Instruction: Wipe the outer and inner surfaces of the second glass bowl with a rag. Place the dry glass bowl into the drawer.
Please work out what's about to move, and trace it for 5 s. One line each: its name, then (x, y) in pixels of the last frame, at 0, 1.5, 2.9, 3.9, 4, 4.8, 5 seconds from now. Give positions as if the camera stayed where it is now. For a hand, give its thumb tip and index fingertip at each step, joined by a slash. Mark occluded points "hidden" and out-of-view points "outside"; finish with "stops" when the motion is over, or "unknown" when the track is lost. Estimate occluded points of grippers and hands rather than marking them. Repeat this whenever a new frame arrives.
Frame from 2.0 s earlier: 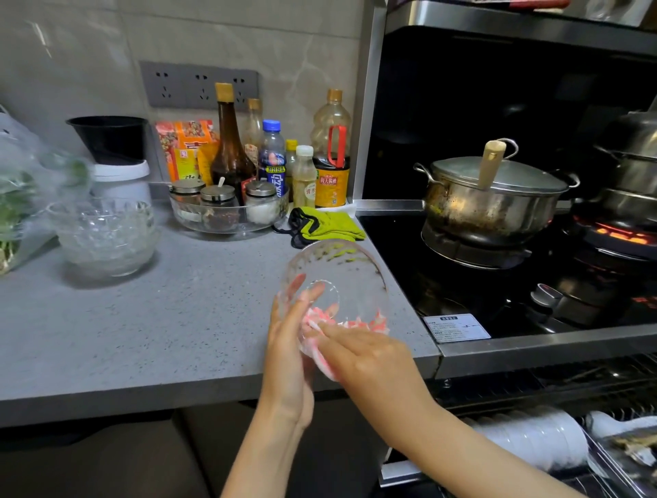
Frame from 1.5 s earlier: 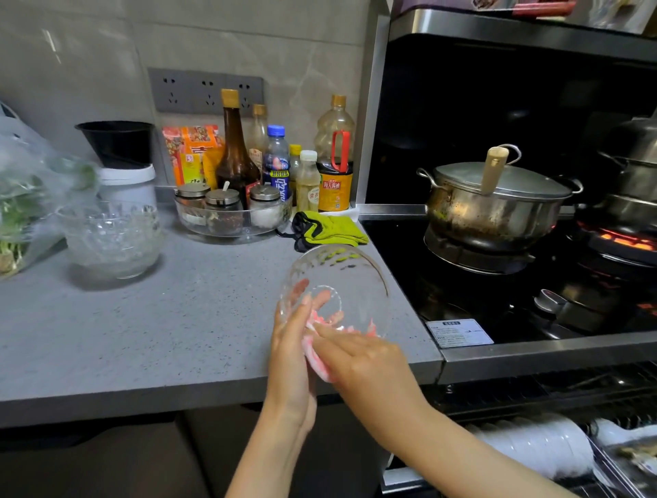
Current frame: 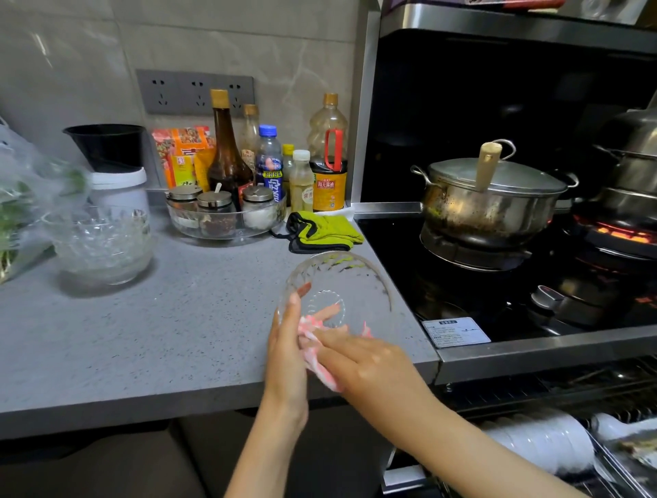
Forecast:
clear patterned glass bowl: (339, 306) (338, 322) (309, 299) (303, 273) (306, 279) (313, 308) (364, 318)
pink and white striped rag: (324, 347) (351, 332) (376, 295) (330, 280) (334, 271) (393, 318) (408, 322)
left hand: (302, 296)/(321, 281) (302, 289)/(323, 283) (258, 278)/(279, 278) (270, 256)/(301, 269) (282, 258)/(320, 267) (272, 283)/(290, 301) (319, 295)/(337, 314)
right hand: (321, 343)/(314, 350) (309, 377)/(340, 332) (359, 269)/(345, 278) (323, 316)/(313, 262) (316, 301)/(307, 248) (392, 327)/(381, 297) (430, 323)/(421, 292)

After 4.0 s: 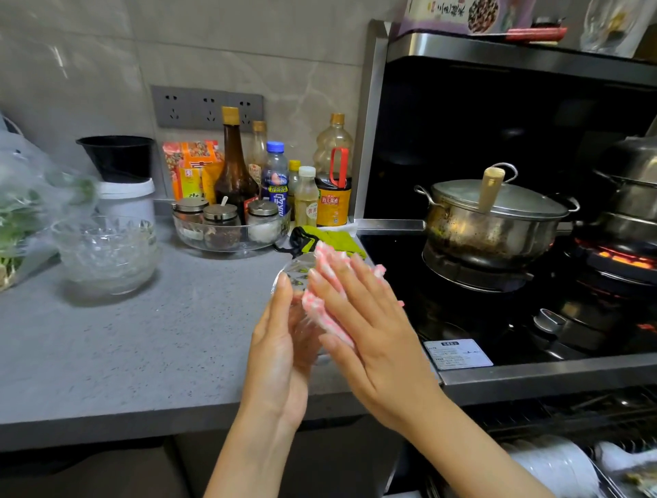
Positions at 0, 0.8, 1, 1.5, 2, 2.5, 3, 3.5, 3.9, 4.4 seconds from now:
clear patterned glass bowl: (313, 300) (318, 328) (369, 341) (598, 449) outside outside outside outside outside outside
pink and white striped rag: (339, 291) (395, 338) (410, 342) stops
left hand: (288, 276)/(325, 286) (276, 300)/(294, 319) (323, 313)/(341, 334) (510, 402)/(535, 421) outside/(513, 465) outside/(492, 476) outside/(492, 480) outside/(490, 483) (564, 487)/(562, 468) (421, 368)/(412, 344)
right hand: (321, 320)/(313, 267) (394, 347)/(384, 316) (433, 345)/(424, 313) (646, 494)/(573, 427) outside/(590, 475) outside outside outside (587, 449)/(570, 439) (450, 374)/(440, 340)

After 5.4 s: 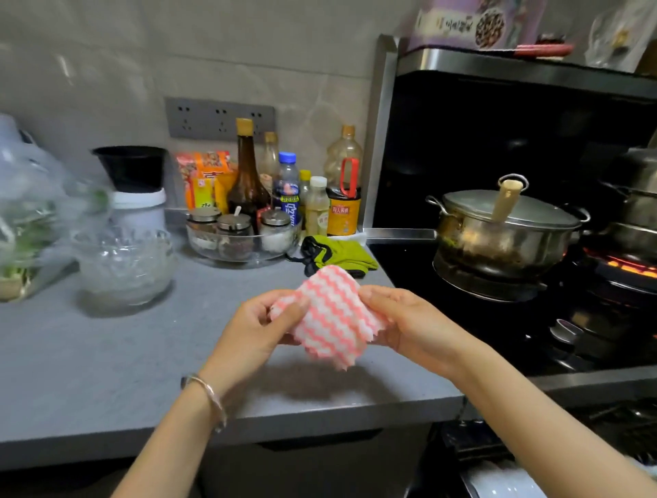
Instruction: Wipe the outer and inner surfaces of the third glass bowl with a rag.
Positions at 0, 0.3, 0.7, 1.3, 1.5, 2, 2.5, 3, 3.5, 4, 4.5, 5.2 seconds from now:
pink and white striped rag: (332, 315) (263, 334) (206, 306) (215, 304) (234, 300) (333, 236) (374, 281) (367, 304) (419, 302) (395, 308) (375, 316) (430, 312)
clear patterned glass bowl: (123, 259) (123, 259) (123, 259) (110, 255) (106, 229) (267, 239) (354, 300) (368, 308) (377, 319) (372, 339) (364, 330) (380, 333)
left hand: (305, 301)/(316, 301) (257, 294)/(260, 305) (152, 246)/(130, 222) (122, 247)/(115, 261) (115, 216)/(115, 230) (257, 215)/(263, 237) (322, 253)/(347, 292) (342, 259)/(369, 299) (335, 275)/(338, 317) (329, 274)/(331, 338) (315, 274)/(345, 339) (310, 271)/(346, 325)
right hand: (356, 293)/(333, 304) (257, 326)/(244, 318) (192, 293)/(183, 293) (200, 294)/(195, 298) (220, 290)/(214, 293) (332, 203)/(315, 208) (381, 260)/(360, 241) (378, 274)/(357, 252) (399, 269)/(393, 285) (395, 268)/(360, 278) (383, 287)/(355, 255) (406, 265)/(413, 315)

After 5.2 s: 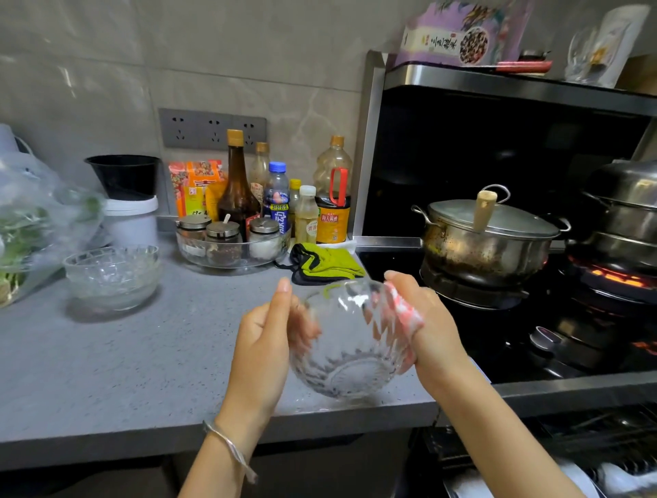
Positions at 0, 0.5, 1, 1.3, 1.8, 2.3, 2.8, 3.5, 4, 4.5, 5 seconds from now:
pink and white striped rag: (402, 318) (337, 337) (332, 327) (393, 313) (368, 333) (323, 317) (334, 332) (388, 325) (324, 312) (338, 331) (401, 325)
clear patterned glass bowl: (348, 338) (324, 340) (326, 339) (342, 336) (339, 363) (319, 351) (329, 352) (340, 354) (338, 350) (336, 345) (348, 344)
left hand: (282, 277)/(318, 330) (297, 280)/(315, 348) (304, 284)/(333, 346) (276, 276)/(296, 359) (333, 283)/(326, 353) (295, 281)/(334, 334) (306, 289)/(338, 349) (301, 274)/(320, 343) (306, 285)/(348, 336) (310, 282)/(334, 358) (296, 283)/(312, 345)
right hand: (378, 273)/(381, 321) (341, 309)/(322, 273) (329, 300)/(312, 272) (371, 274)/(348, 293) (348, 282)/(372, 343) (321, 312)/(309, 272) (334, 292)/(314, 272) (364, 277)/(378, 337) (332, 312)/(319, 275) (345, 284)/(324, 268) (378, 288)/(375, 319)

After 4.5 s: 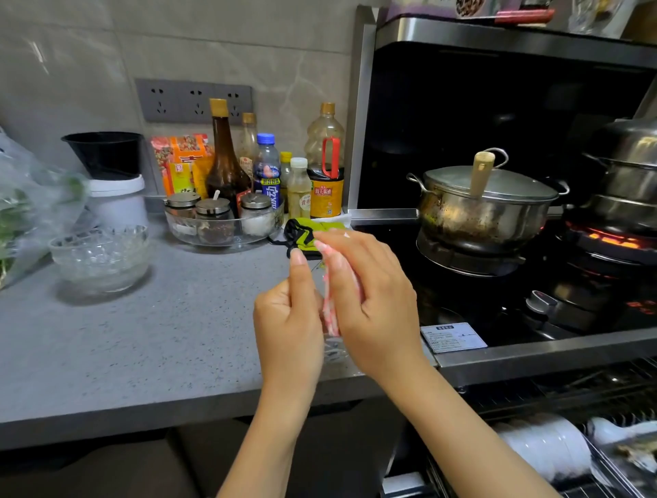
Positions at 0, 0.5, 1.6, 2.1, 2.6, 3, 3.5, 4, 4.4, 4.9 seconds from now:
pink and white striped rag: (332, 300) (397, 291) (370, 289) (387, 290) (396, 297) (346, 318) (335, 327) (395, 313) (366, 321) (328, 300)
clear patterned glass bowl: (330, 313) (342, 312) (342, 314) (343, 320) (360, 330) (332, 324) (330, 327) (340, 337) (346, 350) (332, 334)
left hand: (301, 250)/(328, 326) (284, 250)/(306, 315) (291, 263)/(313, 337) (282, 259)/(309, 326) (335, 254)/(340, 319) (310, 271)/(323, 332) (310, 270)/(331, 335) (286, 272)/(312, 327) (344, 276)/(318, 340) (306, 269)/(341, 333)
right hand: (337, 251)/(315, 236) (372, 255)/(370, 285) (375, 252)/(343, 235) (366, 252)/(358, 279) (369, 248)/(396, 300) (352, 290)/(334, 260) (343, 282)/(322, 253) (368, 267)/(370, 317) (351, 271)/(367, 339) (338, 280)/(316, 257)

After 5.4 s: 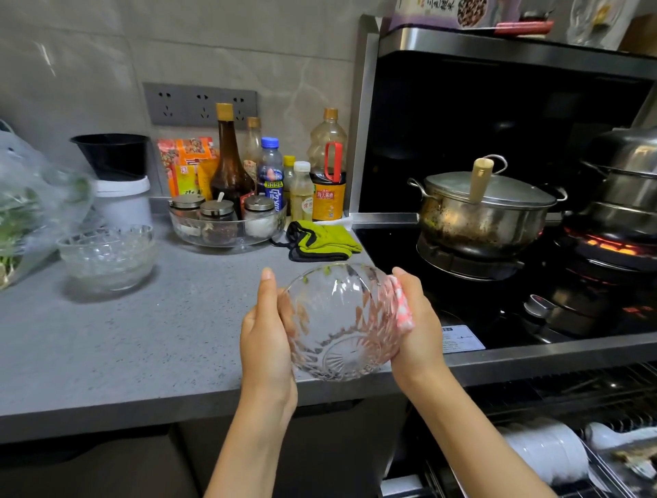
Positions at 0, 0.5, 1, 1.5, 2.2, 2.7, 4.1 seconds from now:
pink and white striped rag: (398, 308) (385, 345) (352, 382) (337, 382) (333, 358) (331, 360) (326, 357)
clear patterned glass bowl: (340, 321) (344, 334) (339, 340) (333, 337) (327, 323) (330, 317) (325, 311)
left hand: (276, 268)/(307, 298) (310, 280)/(335, 289) (317, 316)/(317, 289) (297, 325)/(301, 295) (288, 311)/(295, 282) (311, 317)/(306, 288) (299, 300)/(315, 287)
right hand: (389, 268)/(373, 289) (389, 294)/(386, 360) (332, 343)/(320, 359) (318, 405)/(311, 380) (296, 425)/(294, 357) (318, 372)/(294, 354) (312, 367)/(295, 351)

